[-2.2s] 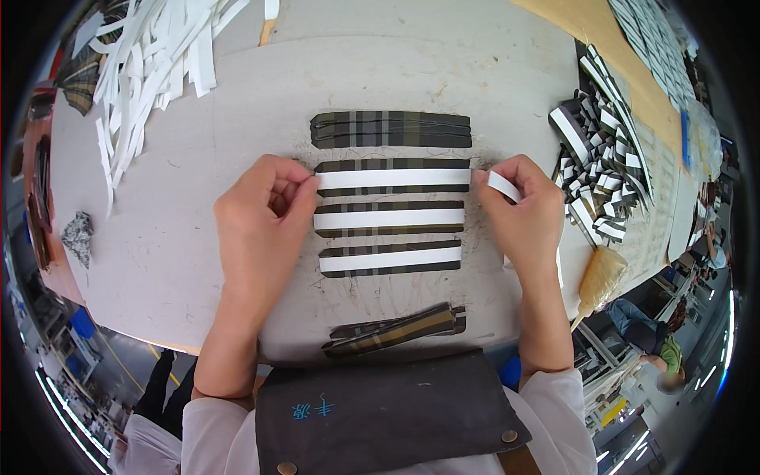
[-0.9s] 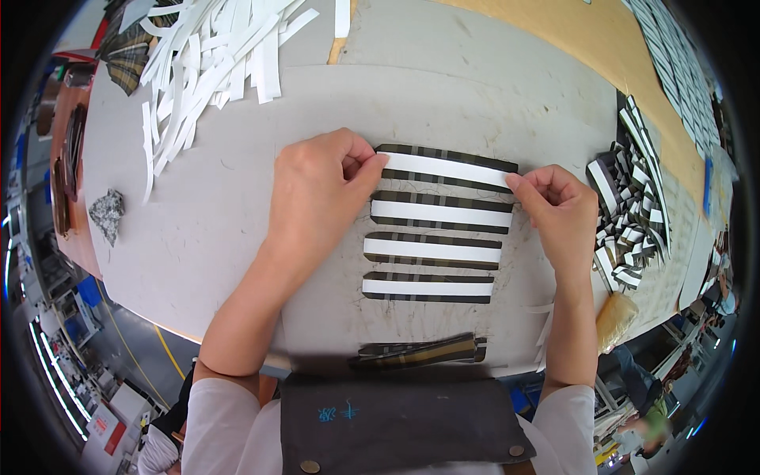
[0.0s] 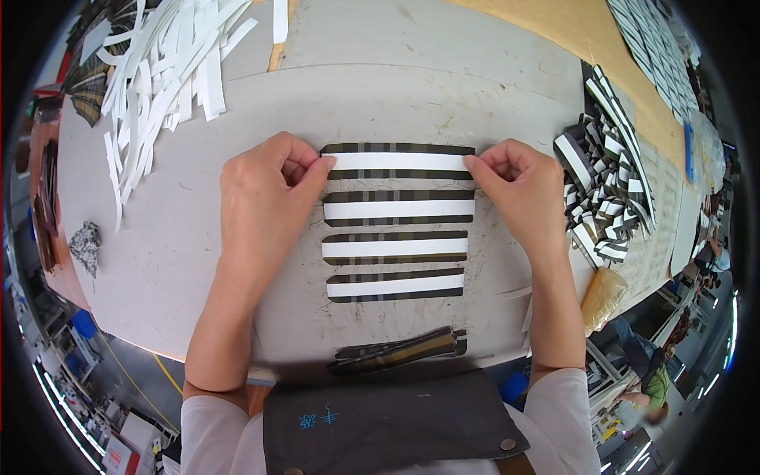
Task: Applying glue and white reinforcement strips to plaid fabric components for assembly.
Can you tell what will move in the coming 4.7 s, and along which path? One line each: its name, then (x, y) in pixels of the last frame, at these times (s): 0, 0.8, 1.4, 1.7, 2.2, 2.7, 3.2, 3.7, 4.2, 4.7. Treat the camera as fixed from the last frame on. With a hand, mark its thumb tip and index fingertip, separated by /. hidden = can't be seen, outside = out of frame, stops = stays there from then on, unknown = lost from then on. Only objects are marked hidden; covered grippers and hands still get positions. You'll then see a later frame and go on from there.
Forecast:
left hand: (321, 159)/(306, 170) (312, 194)/(313, 184) (302, 198)/(313, 181) (321, 205)/(335, 194) (294, 187)/(333, 159) (297, 182)/(326, 154) (286, 202)/(316, 174) (269, 235)/(270, 227) (329, 290)/(344, 283) (307, 306)/(319, 305)
right hand: (472, 163)/(481, 167) (433, 197)/(429, 187) (404, 187)/(392, 168) (404, 188)/(387, 166) (408, 188)/(388, 165) (406, 185)/(390, 165) (405, 184)/(390, 166) (476, 226)/(464, 212) (415, 294)/(394, 281) (440, 306)/(420, 291)

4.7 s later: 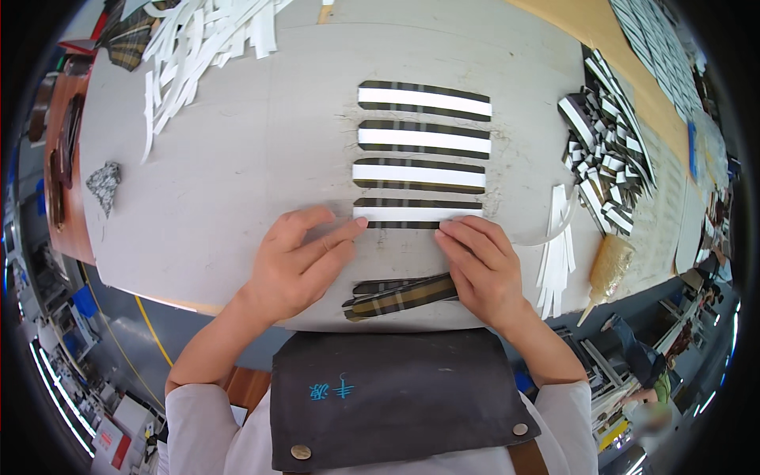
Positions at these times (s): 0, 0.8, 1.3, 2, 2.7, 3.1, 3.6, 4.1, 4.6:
left hand: (327, 245)/(341, 240) (421, 139)/(419, 79) (247, 54)/(239, 17) (434, 267)/(448, 254) (399, 124)/(397, 67) (231, 46)/(218, 21) (207, 130)/(208, 85) (198, 149)/(200, 102) (228, 160)/(226, 118)
right hand: (458, 257)/(440, 234) (446, 128)/(462, 72) (339, 148)/(359, 60) (495, 238)/(482, 217) (418, 126)/(433, 69) (339, 95)/(353, 33) (423, 53)/(431, 9) (370, 104)/(371, 50) (337, 192)/(316, 155)

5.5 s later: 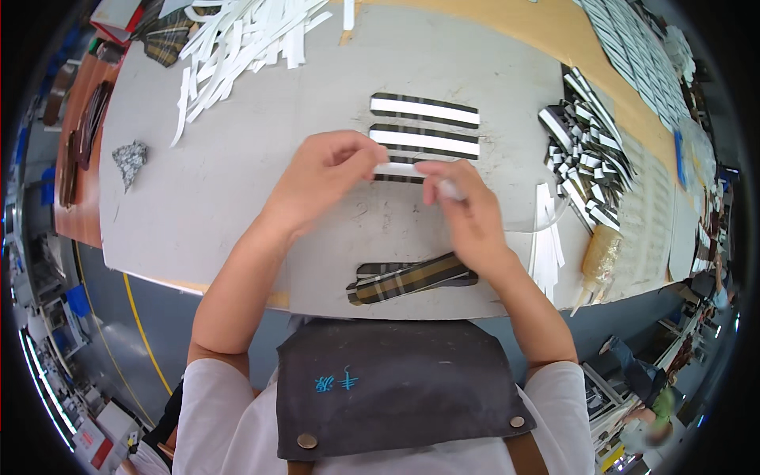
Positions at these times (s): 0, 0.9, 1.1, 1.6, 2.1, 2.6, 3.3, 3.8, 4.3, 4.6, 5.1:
white reinforcement strip: (425, 109) (425, 109) (425, 109) (425, 109) (425, 109) (425, 109) (425, 109) (425, 109) (423, 108) (427, 123) (446, 193)
dark plaid fabric piece: (425, 109) (425, 109) (425, 109) (425, 109) (425, 109) (425, 109) (425, 109) (425, 109) (423, 108) (426, 124) (446, 193)
dark plaid fabric piece: (425, 141) (425, 141) (425, 141) (425, 141) (427, 151) (437, 169) (470, 137) (470, 151) (475, 150) (484, 150) (518, 156)
brown plaid fabric piece: (401, 172) (430, 182) (484, 165) (487, 160) (494, 157) (494, 157) (483, 158) (485, 140) (493, 130) (502, 129) (540, 130)
brown plaid fabric piece: (446, 188) (467, 182) (509, 151) (512, 145) (520, 143) (523, 139) (512, 144) (506, 136) (513, 136) (521, 139) (555, 151)
left hand: (381, 163)/(378, 163) (408, 152)/(406, 173) (383, 118)/(377, 129) (372, 137)/(361, 144) (381, 156)/(372, 161) (395, 167)/(388, 179) (411, 92)/(426, 128) (355, 93)/(349, 83) (363, 103)/(355, 106) (361, 136)/(357, 140) (374, 205)/(366, 207)
right hand: (433, 190)/(423, 166) (447, 194)/(443, 142) (474, 158)/(446, 145) (523, 129)/(452, 128) (531, 131)/(455, 132) (531, 128)/(455, 120) (484, 149)/(437, 131) (493, 127)/(428, 129) (502, 129)/(432, 129) (510, 131)/(438, 127) (539, 134)/(461, 116)

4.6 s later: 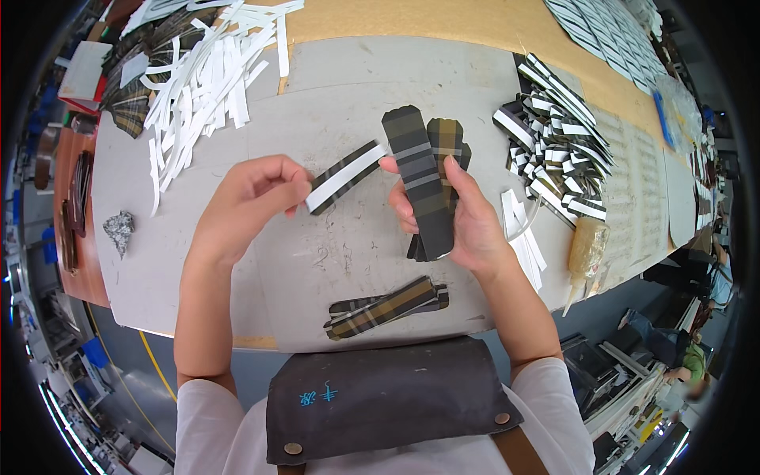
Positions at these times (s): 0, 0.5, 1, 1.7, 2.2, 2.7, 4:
white reinforcement strip: (347, 175) (344, 270) (381, 263) hidden hidden hidden hidden
dark plaid fabric piece: (347, 176) (344, 270) (384, 265) (387, 218) (388, 234) (389, 244) (393, 250)
dark plaid fabric piece: (419, 182) (449, 184) (442, 180) (407, 179) (409, 197) (418, 203) (480, 218)
brown plaid fabric piece: (446, 147) (484, 142) (467, 147) (427, 173) (426, 187) (434, 191) (499, 207)
brown plaid fabric piece: (464, 157) (498, 164) (477, 162) (440, 185) (440, 196) (446, 199) (505, 215)
left hand: (305, 188)/(303, 192) (308, 265)/(306, 265) (348, 219)/(364, 233) (342, 163)/(352, 172) (342, 200)/(347, 193) (357, 252)/(365, 220) (361, 267)/(367, 250)
right hand: (450, 150)/(380, 161) (477, 151)/(396, 148) (449, 173)/(384, 162) (413, 188)/(365, 205) (407, 211)/(372, 230) (414, 228)/(390, 238) (429, 256)/(427, 238)

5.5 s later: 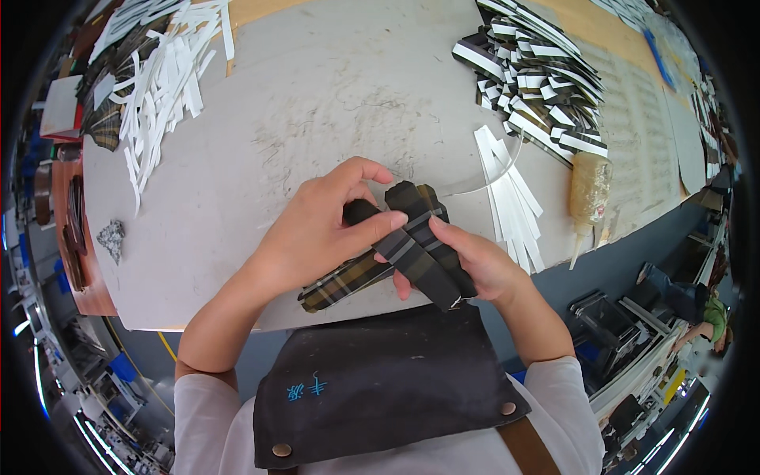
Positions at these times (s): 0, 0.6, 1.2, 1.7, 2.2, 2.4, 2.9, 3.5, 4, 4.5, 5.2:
dark plaid fabric piece: (404, 252) (391, 245) (396, 246) (395, 245) (391, 253) (387, 257) (387, 240) (372, 134) (358, 141) stops
dark plaid fabric piece: (418, 216) (411, 225) (422, 211) (423, 213) (415, 214) (409, 212) (403, 198) (503, 148) (403, 207) (363, 215) (357, 198)
brown plaid fabric piece: (431, 204) (428, 206) (450, 210) (451, 211) (442, 210) (437, 209) (430, 195) (530, 139) (427, 189) (456, 199) (408, 239)
brown plaid fabric piece: (443, 214) (442, 210) (462, 214) (462, 214) (455, 215) (449, 212) (442, 199) (536, 143) (440, 194) (469, 188) (391, 234)
left hand: (385, 221)/(383, 210) (376, 215)/(373, 216) (365, 206)/(377, 194) (355, 211)/(369, 196) (365, 260)/(368, 245) (359, 259)/(359, 248) (358, 236)/(364, 213) (330, 114)/(327, 91) (313, 189)/(316, 182) (314, 199)/(307, 202) (309, 226)/(314, 207)
right hand: (435, 207)/(383, 250) (429, 210)/(396, 255) (423, 227)/(402, 245) (421, 237)/(403, 241) (409, 241)/(395, 247) (407, 242)/(392, 250) (403, 223)/(393, 242) (488, 146)/(471, 137) (418, 197)/(384, 232) (422, 226)/(412, 227) (443, 242)/(398, 203)

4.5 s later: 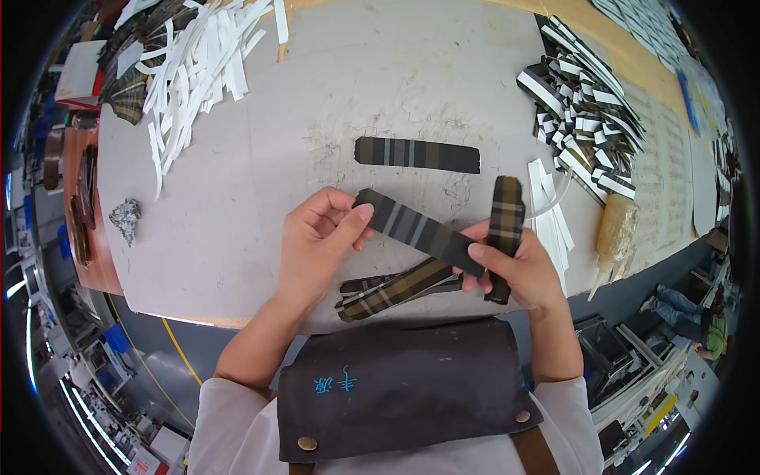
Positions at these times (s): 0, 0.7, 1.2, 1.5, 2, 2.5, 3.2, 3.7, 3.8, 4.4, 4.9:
dark plaid fabric piece: (419, 232) (408, 211) (408, 211) (408, 210) (413, 210) (406, 227) (410, 237) (412, 242) (414, 245) (423, 247) (421, 247)
brown plaid fabric piece: (505, 226) (449, 256) (448, 284) (448, 253) (459, 199) (455, 191) (455, 229) (464, 254) (467, 249) (484, 223) (482, 222)
brown plaid fabric piece: (519, 217) (433, 249) (423, 279) (425, 247) (473, 200) (471, 190) (474, 223) (486, 240) (488, 234) (462, 220) (462, 218)
left hand: (367, 208)/(359, 209) (351, 231)/(361, 213) (364, 264)/(365, 251) (364, 222)/(362, 196) (358, 216)/(364, 208) (358, 203)/(371, 199) (383, 244)/(395, 221) (380, 250)/(385, 233) (382, 249)/(383, 235) (400, 248)/(396, 239) (397, 256)/(403, 232)
right hand: (471, 248)/(458, 247) (480, 262)/(446, 220) (474, 286)/(440, 242) (476, 256)/(447, 217) (470, 215)/(454, 183) (440, 225)/(438, 194) (445, 260)/(436, 226) (454, 255)/(442, 233) (453, 253)/(446, 229) (448, 239)/(451, 239) (451, 238)/(450, 240)

